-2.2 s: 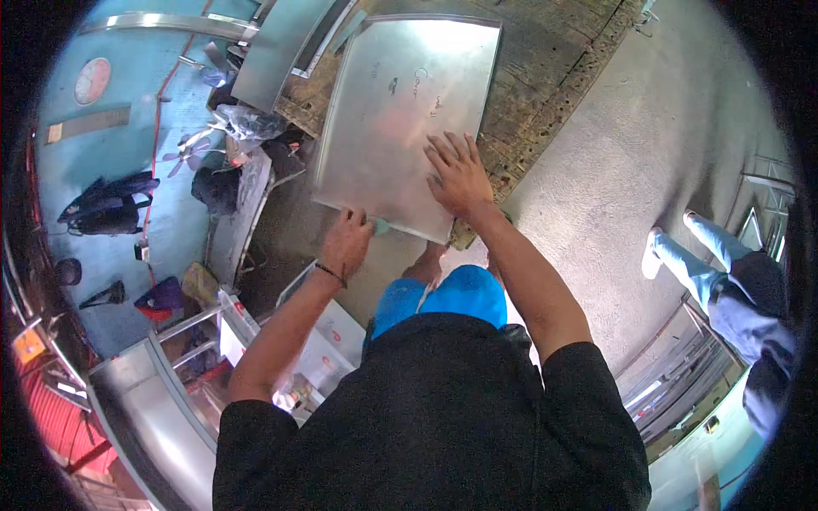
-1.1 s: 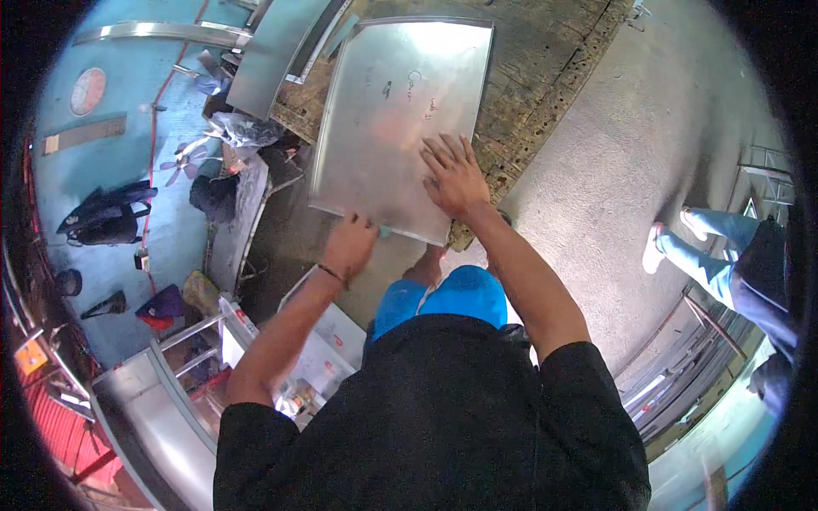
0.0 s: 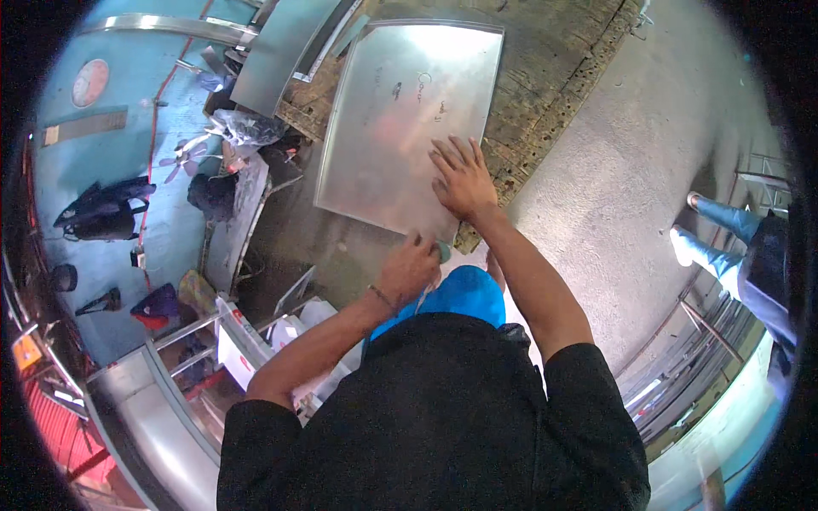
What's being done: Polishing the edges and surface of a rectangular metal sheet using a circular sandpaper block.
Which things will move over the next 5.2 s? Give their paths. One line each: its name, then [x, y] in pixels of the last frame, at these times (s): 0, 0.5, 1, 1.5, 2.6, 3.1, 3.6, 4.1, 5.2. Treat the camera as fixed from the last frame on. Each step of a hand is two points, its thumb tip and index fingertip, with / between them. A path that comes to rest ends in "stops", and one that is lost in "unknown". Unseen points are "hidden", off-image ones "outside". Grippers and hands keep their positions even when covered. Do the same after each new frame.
green circular sandpaper block: [440, 252] [397, 236] [403, 238] [420, 246] [375, 226] [439, 247] [431, 244] [366, 222] hidden
left hand: [431, 266]/[429, 254] [382, 244]/[383, 237] [385, 249]/[385, 241] [397, 252]/[398, 245] [376, 233]/[376, 231] [426, 255]/[420, 251] [419, 250]/[414, 250] [358, 227]/[357, 224] [419, 239]/[415, 234]

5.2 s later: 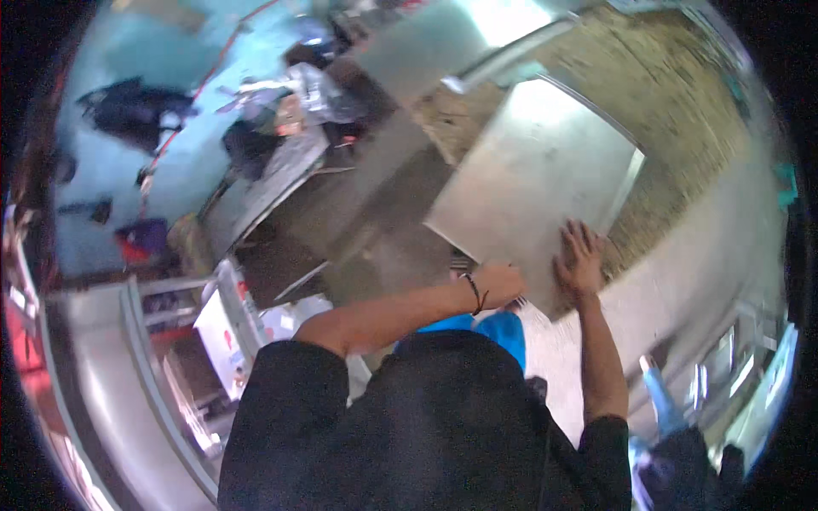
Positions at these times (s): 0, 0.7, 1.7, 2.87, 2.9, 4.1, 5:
green circular sandpaper block: hidden hidden [511, 295] [463, 258] [466, 260] [486, 274] [499, 288]
left hand: [508, 293]/[503, 285] [516, 304]/[512, 298] [495, 303]/[491, 296] [449, 256]/[450, 252] [454, 260]/[454, 256] [482, 276]/[488, 267] [483, 288]/[484, 283]

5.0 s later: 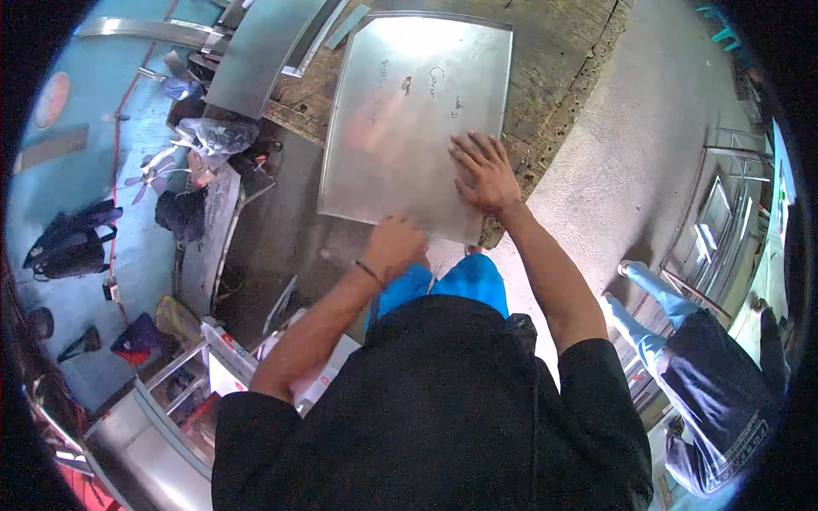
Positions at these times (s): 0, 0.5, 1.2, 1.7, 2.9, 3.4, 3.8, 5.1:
green circular sandpaper block: [423, 238] [409, 235] [401, 229] [419, 234] [328, 212] [399, 232] [375, 225] [453, 243]
left hand: [406, 246]/[407, 239] [395, 240]/[393, 238] [390, 234]/[392, 231] [401, 238]/[398, 235] [322, 219]/[323, 218] [382, 240]/[384, 237] [367, 233]/[370, 226] [438, 250]/[437, 249]

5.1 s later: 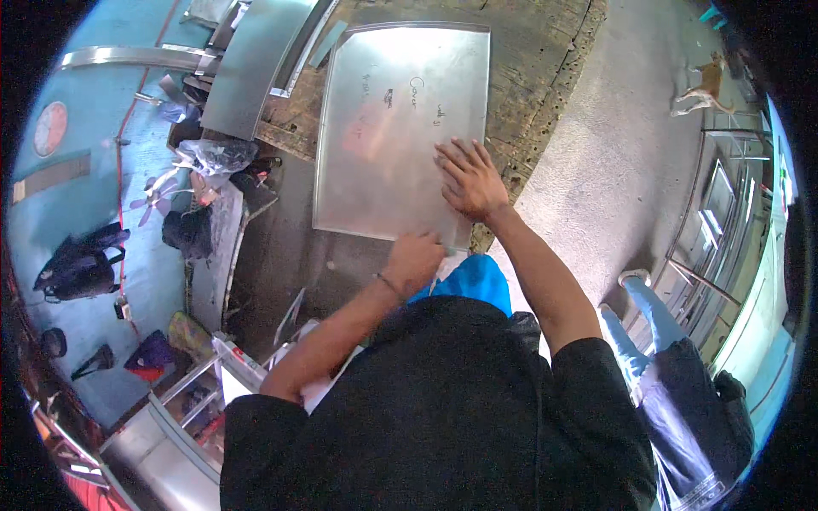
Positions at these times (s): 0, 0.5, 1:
green circular sandpaper block: [446, 250] [358, 239] [396, 250]
left hand: [432, 259]/[431, 258] [354, 247]/[353, 244] [394, 262]/[395, 243]

